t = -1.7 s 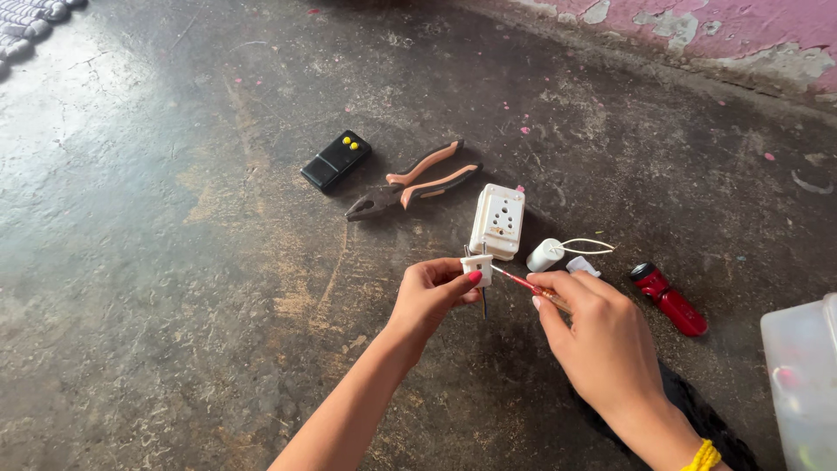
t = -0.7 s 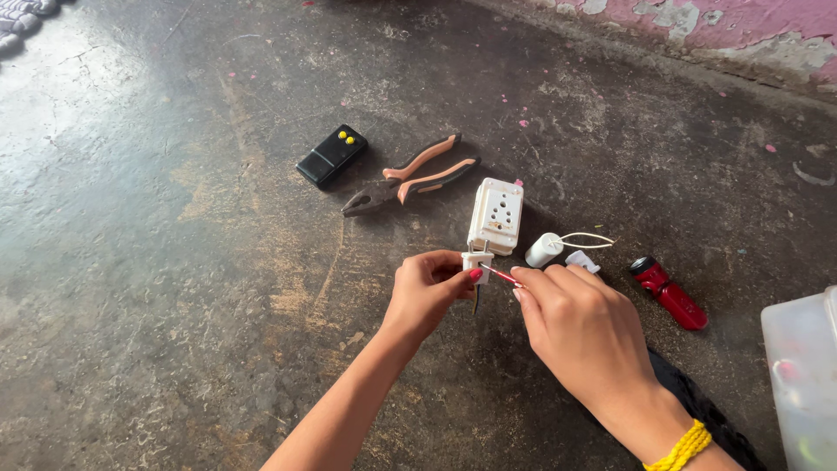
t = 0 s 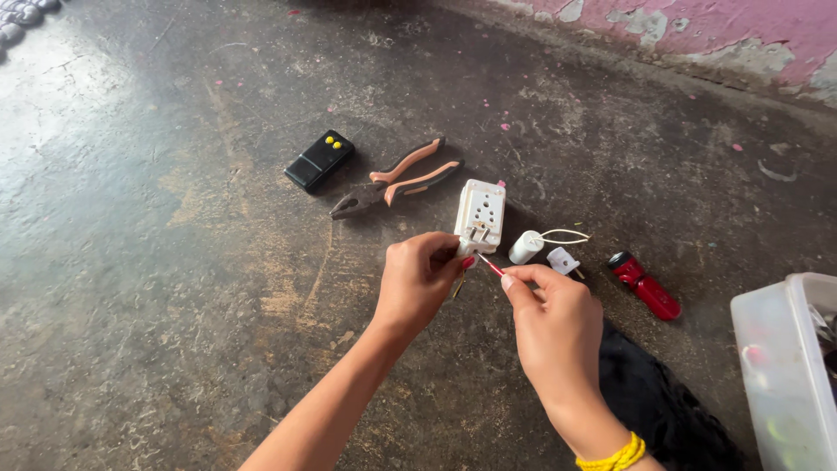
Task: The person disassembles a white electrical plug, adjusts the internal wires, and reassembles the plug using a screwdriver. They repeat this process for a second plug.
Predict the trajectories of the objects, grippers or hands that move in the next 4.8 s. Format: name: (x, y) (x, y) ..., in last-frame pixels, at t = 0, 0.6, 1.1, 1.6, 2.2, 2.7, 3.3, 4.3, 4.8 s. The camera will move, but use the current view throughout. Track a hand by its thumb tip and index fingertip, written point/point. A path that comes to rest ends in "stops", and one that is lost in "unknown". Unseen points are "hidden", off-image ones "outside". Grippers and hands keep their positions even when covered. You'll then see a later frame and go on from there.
white plug with colored wires: (472, 249) (482, 318) (470, 308) (474, 301) (474, 302) (474, 302) (478, 302) (466, 296) (469, 303)
red tester screwdriver: (498, 271) (550, 319) (505, 310) (503, 299) (491, 297) (490, 299) (502, 297) hidden hidden
left hand: (467, 259)/(459, 245) (472, 304)/(478, 298) (464, 325)/(470, 285) (467, 317)/(462, 285) (466, 317)/(463, 286) (468, 317)/(465, 286) (472, 317)/(468, 285) (465, 312)/(466, 284) (462, 316)/(466, 284)
right hand: (510, 280)/(508, 282) (555, 324)/(552, 321) (510, 317)/(511, 302) (509, 305)/(507, 291) (517, 299)/(508, 295) (523, 301)/(516, 300) (518, 301)/(518, 292) (491, 303)/(498, 305) (491, 298)/(494, 299)

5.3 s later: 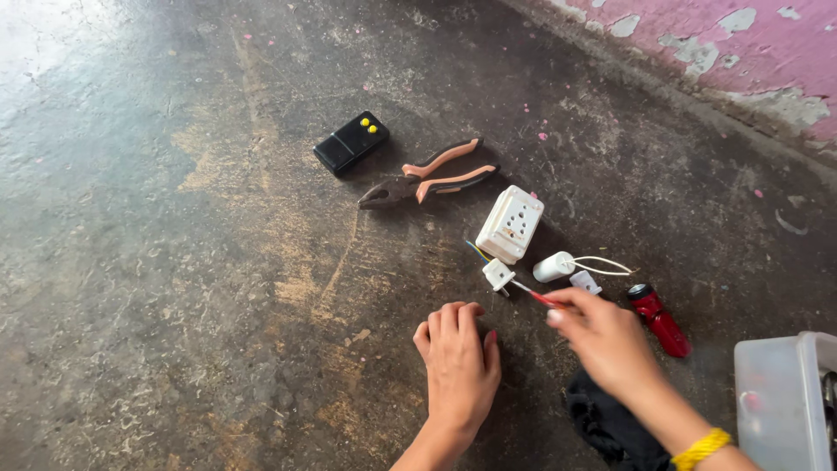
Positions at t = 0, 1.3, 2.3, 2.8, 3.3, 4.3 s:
white plug with colored wires: (497, 273) (510, 321) (509, 322) (504, 318) (510, 312) (485, 303)
red tester screwdriver: (545, 300) (532, 329) (518, 322) (512, 319) (541, 314) (586, 352)
left hand: (491, 335)/(479, 310) (491, 339)/(485, 309) (504, 352)/(493, 308) (502, 339)/(493, 308) (504, 330)/(493, 298) (461, 291)/(491, 322)
right hand: (551, 317)/(553, 305) (547, 342)/(539, 322) (537, 320)/(535, 321) (522, 315)/(520, 313) (554, 323)/(548, 323) (494, 299)/(483, 305)

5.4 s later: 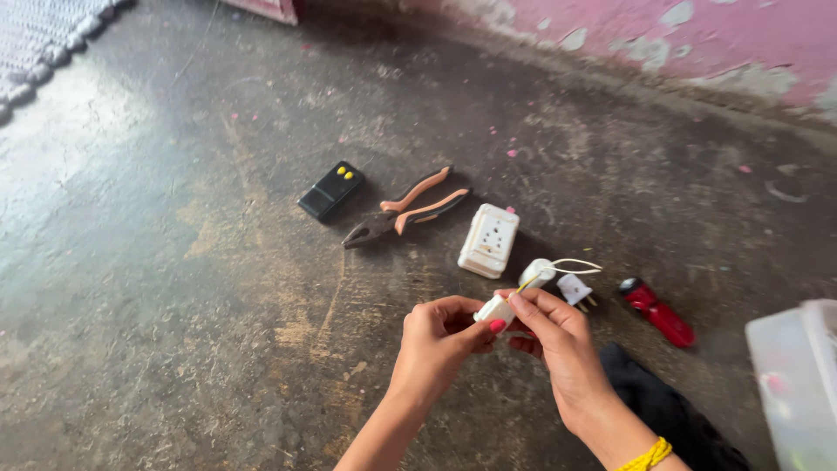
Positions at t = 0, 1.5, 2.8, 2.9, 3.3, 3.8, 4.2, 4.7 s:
white plug with colored wires: (496, 313) (597, 309) (619, 250) stops
white two-pin plug without wires: (573, 289) (573, 289) (640, 288) (640, 295) (655, 328) (558, 362) (525, 357) (495, 346)
red tester screwdriver: hidden (535, 340) (611, 354) (611, 354) (611, 354) (595, 360) (590, 331) (544, 332)
white cylindrical capacitor with leads: (538, 273) (538, 273) (589, 275) (580, 271) (560, 270) stops
white socket box: (489, 239) (489, 239) (489, 239) (536, 210) (508, 217) stops
left hand: (493, 321)/(494, 314) (519, 331)/(487, 346) (592, 265)/(575, 254) (585, 267)/(565, 246) (603, 337)/(593, 286) (528, 341)/(532, 321) (516, 372)/(501, 323) (520, 354)/(494, 321)
right hand: (519, 303)/(502, 302) (600, 311)/(598, 296) (603, 312)/(618, 288) (606, 317)/(616, 295) (631, 333)/(604, 299) (598, 379)/(598, 328) (612, 337)/(604, 319) (559, 342)/(555, 323)

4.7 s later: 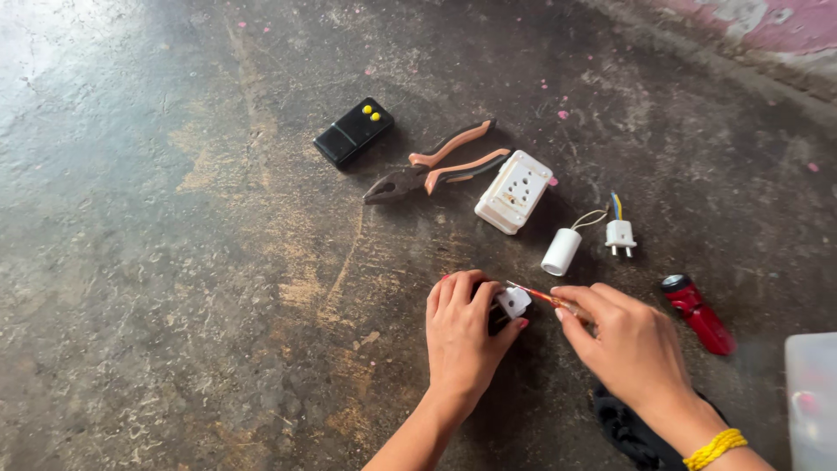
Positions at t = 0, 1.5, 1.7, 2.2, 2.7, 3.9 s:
red tester screwdriver: (551, 300) hidden (521, 300) hidden hidden hidden
left hand: (522, 323)/(498, 290) (512, 324)/(504, 287) (514, 325)/(506, 287) (512, 326)/(506, 289) (510, 323)/(504, 287) (503, 317)/(505, 285)
right hand: (562, 313)/(559, 296) (535, 301)/(550, 299) (527, 293)/(545, 292) (541, 304)/(543, 301) (531, 306)/(539, 301) (530, 318)/(543, 307)

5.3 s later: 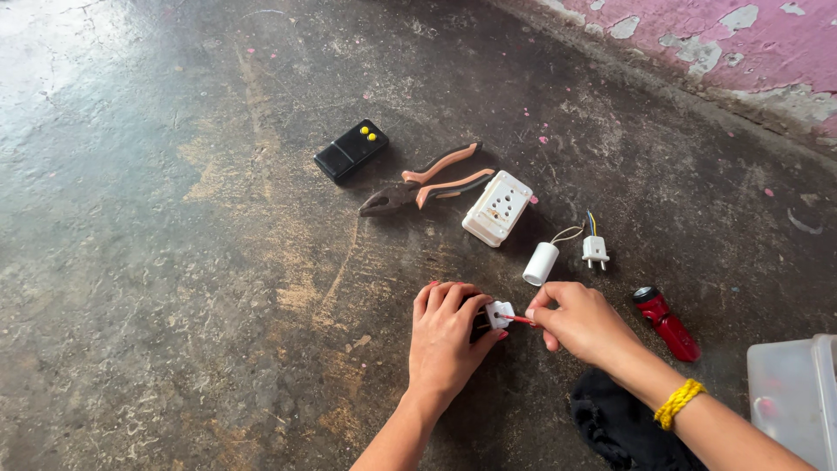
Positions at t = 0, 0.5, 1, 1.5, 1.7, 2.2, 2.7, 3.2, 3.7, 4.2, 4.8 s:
white two-pin plug without wires: (500, 314) (496, 319) (496, 319) (493, 318) (496, 318) (495, 318) (493, 317) (496, 318) (501, 313) (504, 316) (501, 332)
red tester screwdriver: (526, 319) hidden hidden hidden (507, 318) hidden hidden hidden (564, 305) (546, 318) (600, 336)
left hand: (499, 336)/(487, 299) (494, 335)/(485, 298) (492, 336)/(484, 301) (491, 337)/(485, 300) (493, 335)/(487, 301) (493, 337)/(486, 300) (492, 339)/(487, 301) (493, 337)/(486, 300) (504, 328)/(486, 297) (504, 333)/(491, 298) (508, 355)/(493, 305)
right hand: (533, 312)/(536, 321) (518, 306)/(519, 307) (521, 313)/(497, 298) (529, 319)/(522, 314) (522, 319)/(532, 318) (520, 320)/(515, 310) (520, 321)/(522, 318) (527, 322)/(525, 318) (565, 313)/(565, 308) (537, 337)/(534, 306) (516, 332)/(508, 311)

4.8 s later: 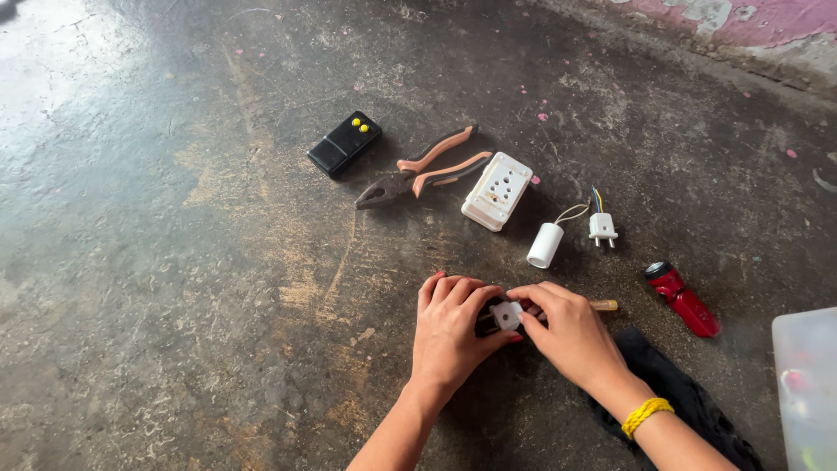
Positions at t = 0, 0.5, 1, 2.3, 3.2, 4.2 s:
red tester screwdriver: (591, 306) (591, 306) hidden (525, 305) (497, 306) (508, 293)
left hand: (514, 338)/(496, 289) (511, 334)/(496, 293) (507, 335)/(495, 296) (499, 326)/(486, 283) stops
right hand: (523, 315)/(514, 294) (518, 328)/(510, 292) (518, 330)/(510, 294) (538, 299)/(542, 299) (509, 304)/(497, 281) (524, 292)/(512, 280)

